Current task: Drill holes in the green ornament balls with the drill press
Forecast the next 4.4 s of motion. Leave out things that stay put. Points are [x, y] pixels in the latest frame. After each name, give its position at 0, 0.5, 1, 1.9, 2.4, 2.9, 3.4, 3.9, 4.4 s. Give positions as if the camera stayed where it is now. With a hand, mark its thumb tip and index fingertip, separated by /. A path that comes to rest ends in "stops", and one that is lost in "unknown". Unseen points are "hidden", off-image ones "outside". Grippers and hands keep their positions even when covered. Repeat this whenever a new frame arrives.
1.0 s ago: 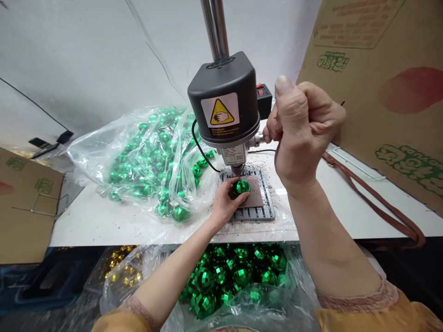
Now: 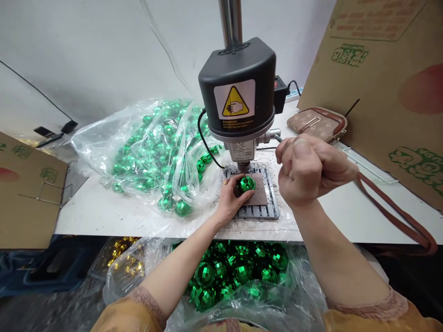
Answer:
green faceted ornament ball: [246, 185] [246, 185] [241, 201] hidden hidden hidden hidden hidden hidden
green faceted ornament ball: hidden hidden hidden hidden [206, 159] [213, 180] [231, 181] [242, 182] [246, 185]
left hand: [251, 190]/[244, 176] [251, 190]/[244, 176] [248, 208]/[238, 195] [225, 218]/[233, 215] [205, 168]/[207, 161] [210, 173]/[215, 170] [234, 182]/[230, 171] [247, 189]/[241, 173] [253, 191]/[244, 175]
right hand: [295, 143]/[308, 175] [287, 162]/[303, 187] [304, 88]/[312, 139] [305, 95]/[303, 145] [306, 98]/[304, 149] [306, 98]/[305, 149] [309, 105]/[299, 147] [308, 101]/[305, 150] [307, 103]/[303, 148]

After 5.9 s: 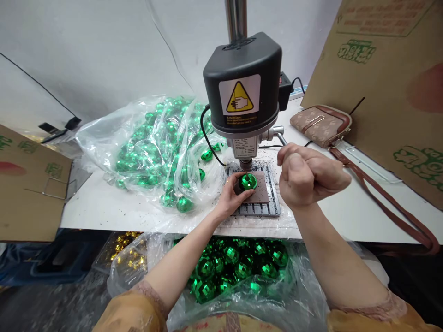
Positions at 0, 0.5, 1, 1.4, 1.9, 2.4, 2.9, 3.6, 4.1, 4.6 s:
green faceted ornament ball: [248, 183] [257, 235] hidden hidden hidden hidden hidden hidden hidden hidden
green faceted ornament ball: hidden hidden hidden [203, 171] [228, 182] [236, 181] [243, 180] [248, 183] stops
drill press feed lever: [284, 143] [291, 128] [286, 130] [285, 130] [286, 130] [292, 130] [294, 129] [290, 134] [287, 138] [286, 142]
left hand: [254, 190]/[247, 173] [262, 244]/[259, 222] [213, 190]/[223, 187] [204, 175]/[207, 167] [225, 177]/[227, 171] [237, 178]/[234, 170] [247, 179]/[241, 172] [254, 187]/[246, 174] stops
right hand: [292, 156]/[305, 182] [312, 56]/[321, 102] [317, 60]/[313, 117] [316, 65]/[305, 123] [316, 67]/[308, 124] [317, 61]/[313, 126] [319, 61]/[313, 128] [313, 102]/[308, 153] [306, 133]/[306, 169] [291, 153]/[306, 181]

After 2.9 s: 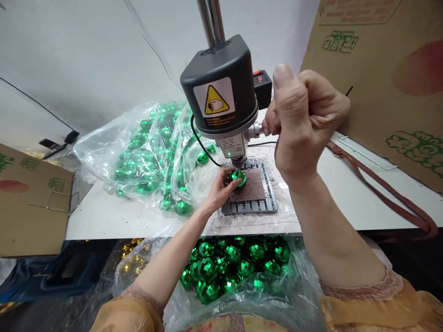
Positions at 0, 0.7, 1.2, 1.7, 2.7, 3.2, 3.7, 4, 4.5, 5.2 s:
drill press feed lever: [269, 126] [267, 131] [267, 135] [268, 139] [271, 130] [270, 133] [264, 129] stops
left hand: [242, 178]/[236, 171] [250, 185]/[241, 173] [250, 185]/[241, 174] [251, 184]/[241, 175] [264, 296]/[279, 260] [288, 321]/[300, 295] [149, 197]/[138, 201] [154, 168]/[157, 171] [143, 176]/[131, 176] [176, 179]/[180, 180]
right hand: [279, 62]/[287, 123] [282, 99]/[287, 148] [281, 129]/[290, 163] [273, 149]/[291, 175] [274, 59]/[292, 107] [272, 61]/[283, 120] [273, 74]/[278, 129] [274, 74]/[279, 131] [275, 78]/[279, 133] [275, 80]/[279, 132]

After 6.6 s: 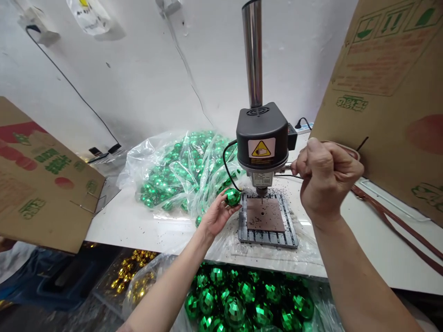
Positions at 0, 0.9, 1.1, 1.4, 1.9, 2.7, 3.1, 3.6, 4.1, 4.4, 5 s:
green faceted ornament ball: [233, 197] [256, 203] [257, 203] [261, 205] [263, 208] [264, 208] [263, 209] [263, 209] [258, 223] hidden hidden
drill press feed lever: [296, 167] [299, 166] [299, 167] [300, 166] [297, 167] [291, 171] [291, 173] [293, 176] [295, 163] stops
left hand: [228, 193]/[230, 187] [259, 205]/[255, 193] [261, 206]/[256, 194] [266, 212]/[259, 198] [269, 216]/[262, 200] [269, 217]/[262, 201] [270, 217]/[262, 201] [270, 217]/[261, 201] [267, 235]/[257, 217] [270, 322]/[284, 300] [247, 259]/[256, 265]
right hand: [309, 141]/[309, 174] [311, 139]/[311, 173] [311, 139]/[310, 172] [311, 140]/[309, 173] [309, 141]/[311, 173] [304, 171]/[321, 199] [299, 182]/[319, 204] [298, 189]/[316, 213] [306, 123]/[314, 157] [310, 125]/[318, 158] [307, 132]/[309, 163]

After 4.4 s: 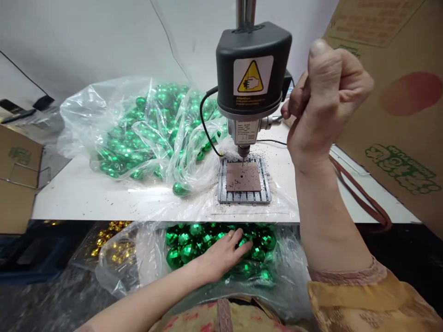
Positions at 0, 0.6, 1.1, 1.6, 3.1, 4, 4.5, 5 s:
green faceted ornament ball: hidden hidden hidden [203, 162] [233, 166] [241, 171] stops
drill press feed lever: [287, 113] [284, 110] [285, 105] [283, 107] [289, 105] [286, 113] [282, 120] [280, 125]
left hand: [241, 259]/[253, 243] [223, 217]/[232, 221] [202, 156]/[204, 149] [200, 158]/[203, 154] [239, 169]/[229, 161] [247, 177]/[240, 164] stops
right hand: [317, 39]/[315, 96] [310, 52]/[302, 104] [308, 58]/[302, 110] [309, 61]/[302, 110] [314, 53]/[302, 111] [308, 75]/[302, 127] [295, 120]/[303, 153] [288, 134]/[301, 159]

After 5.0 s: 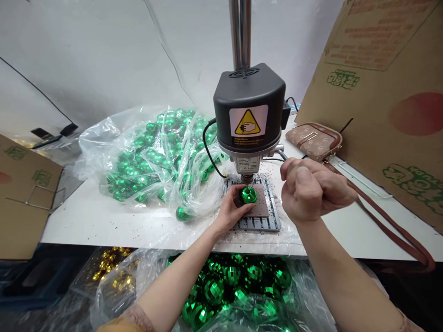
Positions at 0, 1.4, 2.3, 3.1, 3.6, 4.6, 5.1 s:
green faceted ornament ball: hidden hidden [205, 175] [229, 192] [237, 192] [247, 196] [247, 195]
drill press feed lever: [285, 160] [294, 149] [292, 146] [297, 148] [299, 147] [296, 146] [291, 154]
left hand: [255, 204]/[246, 187] [268, 295]/[280, 287] [209, 182]/[207, 168] [233, 193]/[229, 183] [241, 194]/[238, 183] [254, 202]/[246, 186] [255, 202]/[247, 186]
right hand: [295, 172]/[312, 196] [307, 96]/[308, 146] [312, 101]/[306, 152] [310, 100]/[308, 150] [318, 94]/[309, 149] [316, 96]/[312, 150] [308, 143]/[308, 181]

